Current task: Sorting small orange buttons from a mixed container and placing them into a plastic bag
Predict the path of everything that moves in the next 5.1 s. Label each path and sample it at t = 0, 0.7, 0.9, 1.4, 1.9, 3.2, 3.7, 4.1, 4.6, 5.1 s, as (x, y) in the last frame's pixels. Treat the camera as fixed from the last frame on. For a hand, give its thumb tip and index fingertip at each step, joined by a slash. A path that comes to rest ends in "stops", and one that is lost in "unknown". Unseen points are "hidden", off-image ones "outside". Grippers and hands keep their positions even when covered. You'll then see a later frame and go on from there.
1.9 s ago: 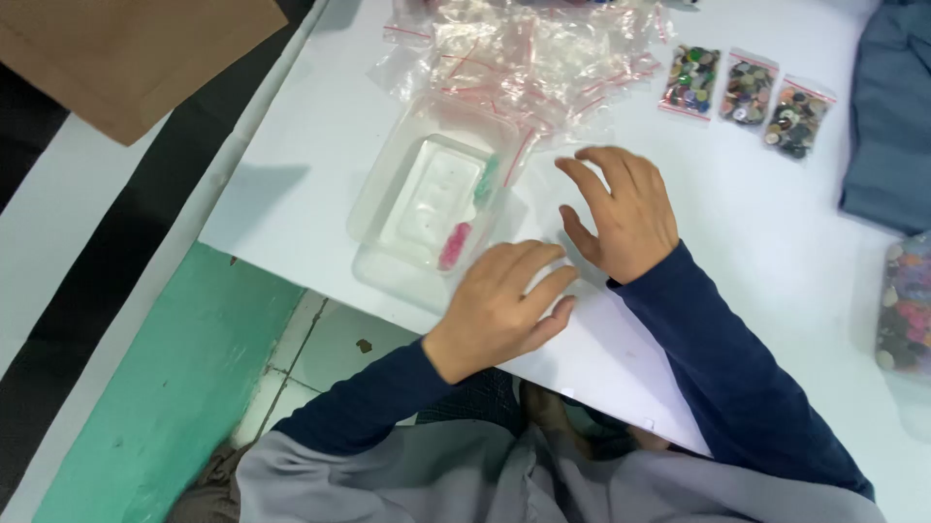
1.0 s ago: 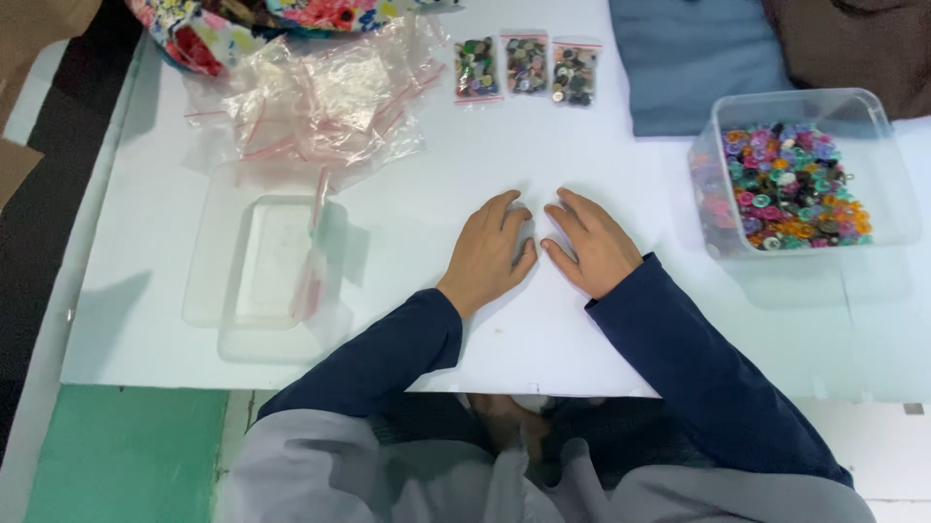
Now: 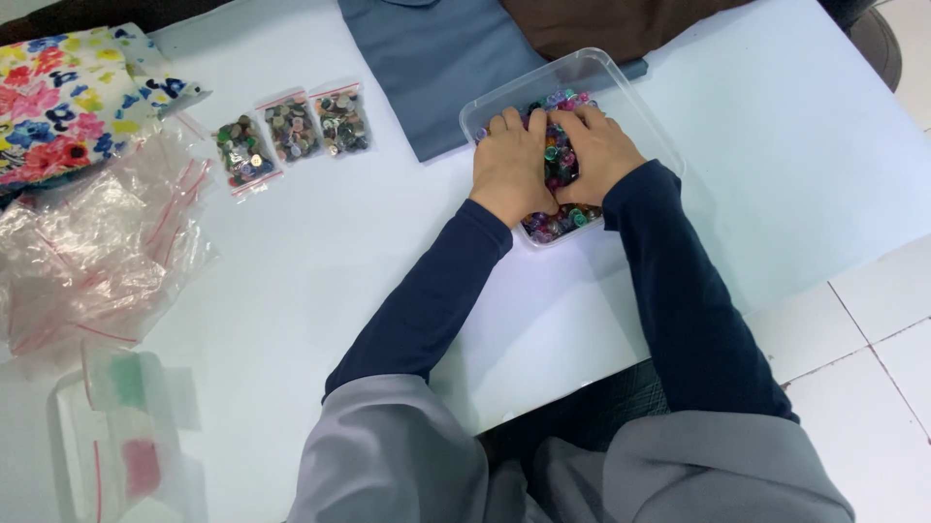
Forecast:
left hand: (546, 208)/(533, 119) (540, 143)/(540, 124) (537, 133)/(543, 123) (545, 140)/(544, 122) (538, 127)/(548, 114) (534, 134)/(548, 100) (539, 139)/(547, 119) (548, 142)/(547, 119) (434, 204)/(438, 189) (380, 248)/(376, 241)
right hand: (553, 199)/(542, 115) (571, 144)/(570, 113) (560, 131)/(565, 106) (561, 137)/(557, 107) (579, 114)/(559, 111) (589, 119)/(583, 98) (558, 127)/(552, 111) (552, 128)/(546, 120) (513, 156)/(500, 140) (405, 229)/(403, 220)

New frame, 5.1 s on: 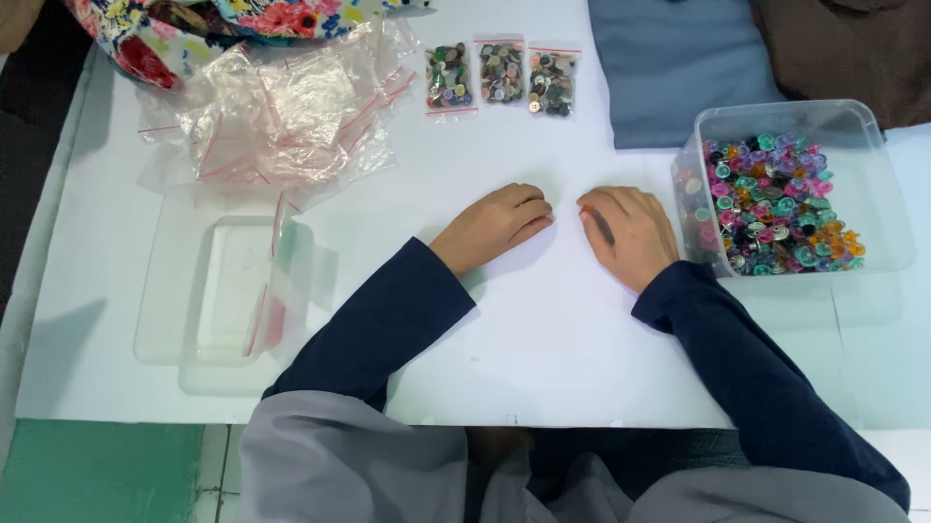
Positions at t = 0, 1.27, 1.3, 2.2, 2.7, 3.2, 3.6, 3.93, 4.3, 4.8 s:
small orange button: hidden hidden hidden hidden hidden hidden hidden (748, 140) (736, 152) (686, 169)
left hand: (550, 222)/(546, 213) (548, 212)/(546, 196) (548, 213)/(546, 196) (713, 225)/(720, 201) (694, 207)/(709, 193) (737, 189)/(748, 165) (749, 166)/(742, 167) (746, 152)/(735, 164) (728, 167)/(731, 163) (725, 142)/(725, 159)
right hand: (582, 213)/(582, 204) (591, 205)/(584, 193) (591, 205)/(584, 192) (739, 191)/(733, 177) (725, 202)/(724, 178) (768, 180)/(746, 156) (769, 181)/(745, 148) (750, 178)/(754, 141) (762, 166)/(769, 126) (752, 165)/(752, 154)

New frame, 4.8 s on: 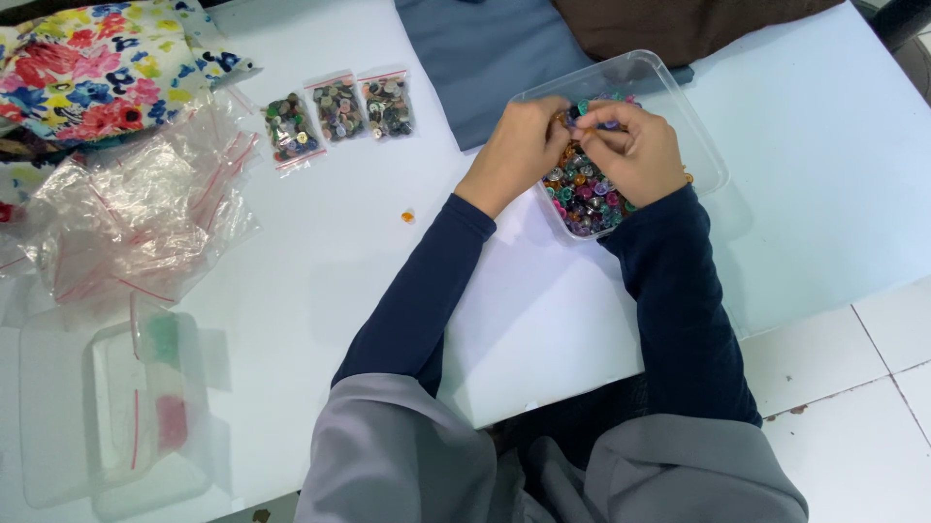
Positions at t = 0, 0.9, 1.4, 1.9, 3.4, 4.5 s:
small orange button: (527, 157) (457, 207) (373, 231) hidden hidden (359, 233)
left hand: (554, 123)/(558, 138) (472, 200)/(474, 184) (381, 232)/(381, 227) (362, 242)/(368, 229) (394, 231)/(391, 217) (373, 236)/(371, 219)
right hand: (582, 137)/(578, 127) (468, 230)/(457, 223) (421, 229)/(414, 224) (414, 229)/(403, 208) (480, 202)/(470, 193) (438, 222)/(435, 202)

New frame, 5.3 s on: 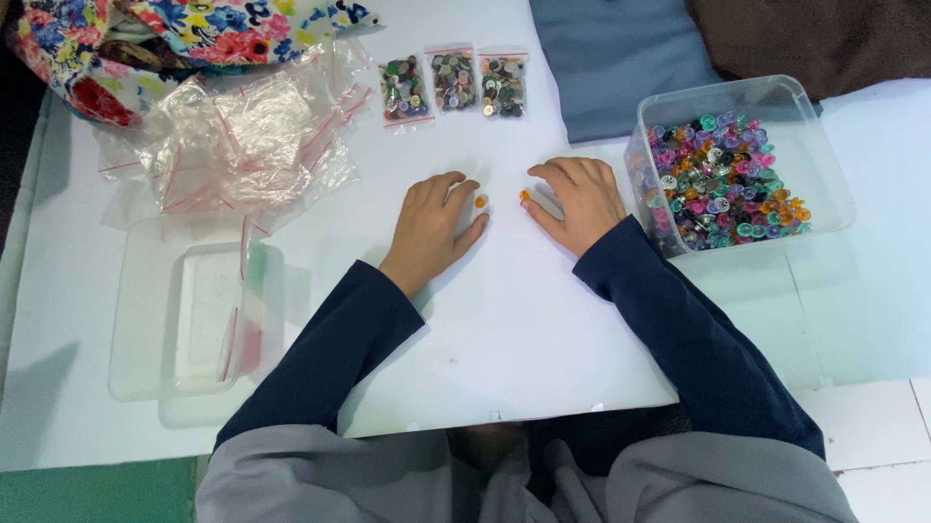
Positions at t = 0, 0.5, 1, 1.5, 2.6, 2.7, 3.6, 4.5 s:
small orange button: hidden hidden hidden (696, 168) hidden hidden (607, 183) hidden
left hand: (482, 216)/(476, 185) (653, 194)/(655, 155) (654, 205)/(654, 193) (662, 184)/(667, 173) (690, 179)/(692, 148) (671, 165)/(680, 163) (550, 218)/(557, 196) (532, 229)/(533, 192)
right hand: (525, 201)/(530, 173) (690, 141)/(697, 82) (668, 185)/(665, 155) (684, 178)/(678, 158) (702, 163)/(685, 137) (721, 142)/(717, 121) (596, 180)/(599, 156) (562, 215)/(545, 197)

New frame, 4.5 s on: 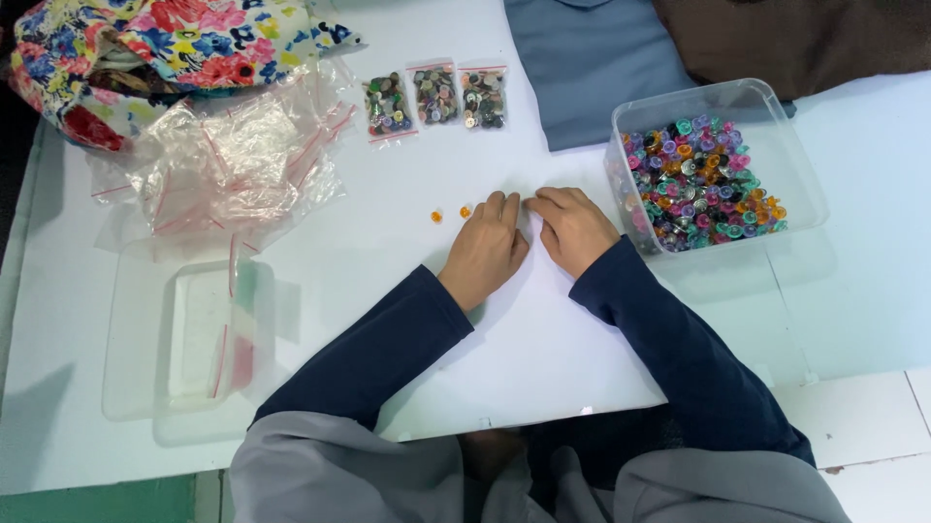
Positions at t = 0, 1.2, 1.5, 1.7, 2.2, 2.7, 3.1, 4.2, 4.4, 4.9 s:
small orange button: hidden hidden hidden hidden hidden hidden hidden (561, 215) (471, 220) (432, 226)
small orange button: hidden hidden hidden hidden hidden (678, 170) (676, 167) (645, 192) (557, 224) (507, 225)
left hand: (516, 235)/(515, 199) (554, 204)/(557, 184) (654, 194)/(659, 186) (642, 197)/(641, 194) (630, 188)/(639, 192) (642, 175)/(647, 177) (632, 195)/(636, 194) (561, 221)/(579, 207) (472, 227)/(483, 212) (430, 237)/(438, 225)
right hand: (545, 220)/(527, 203) (620, 194)/(615, 174) (695, 157)/(666, 140) (675, 181)/(664, 175) (659, 197)/(658, 193) (681, 176)/(667, 162) (677, 173)/(672, 156) (641, 191)/(629, 175) (558, 225)/(548, 213) (484, 250)/(473, 243)

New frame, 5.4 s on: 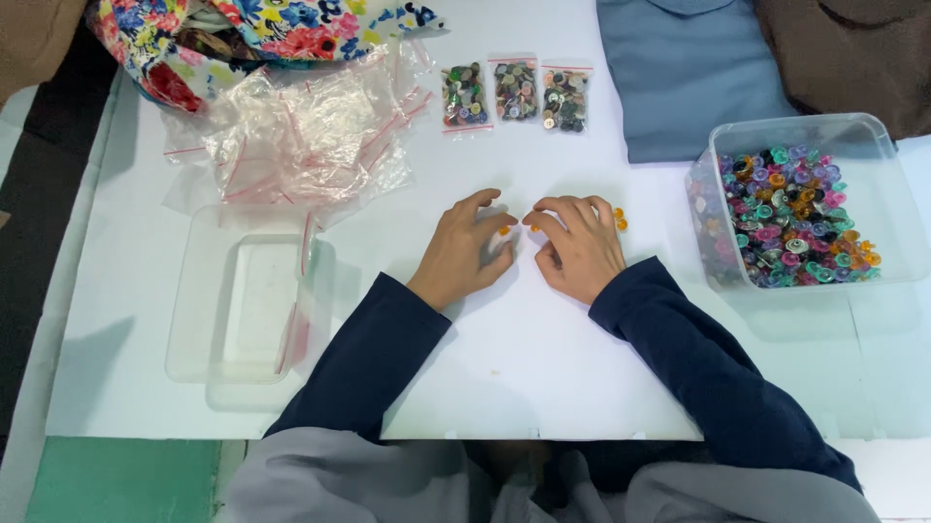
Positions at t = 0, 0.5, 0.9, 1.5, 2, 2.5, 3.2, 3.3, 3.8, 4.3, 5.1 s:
handful of mixed colorful buttons: hidden hidden hidden hidden hidden (791, 169) (770, 196) (772, 188) (793, 176) (797, 187) (797, 184)
left hand: (507, 247)/(512, 224) (510, 240)/(512, 209) (506, 237)/(510, 214) (510, 237)/(516, 204) (529, 223)/(527, 177) (756, 195)/(763, 160) (735, 214)/(753, 167) (741, 202)/(761, 155) (759, 177)/(790, 144) (788, 177)/(806, 144) (803, 194)/(815, 174)
right hand: (549, 241)/(527, 221) (535, 233)/(527, 218) (538, 233)/(530, 215) (529, 240)/(524, 213) (551, 235)/(551, 209) (782, 182)/(782, 139) (732, 220)/(756, 178) (736, 215)/(762, 175) (819, 176)/(791, 149) (808, 192)/(790, 159) (816, 185)/(797, 152)

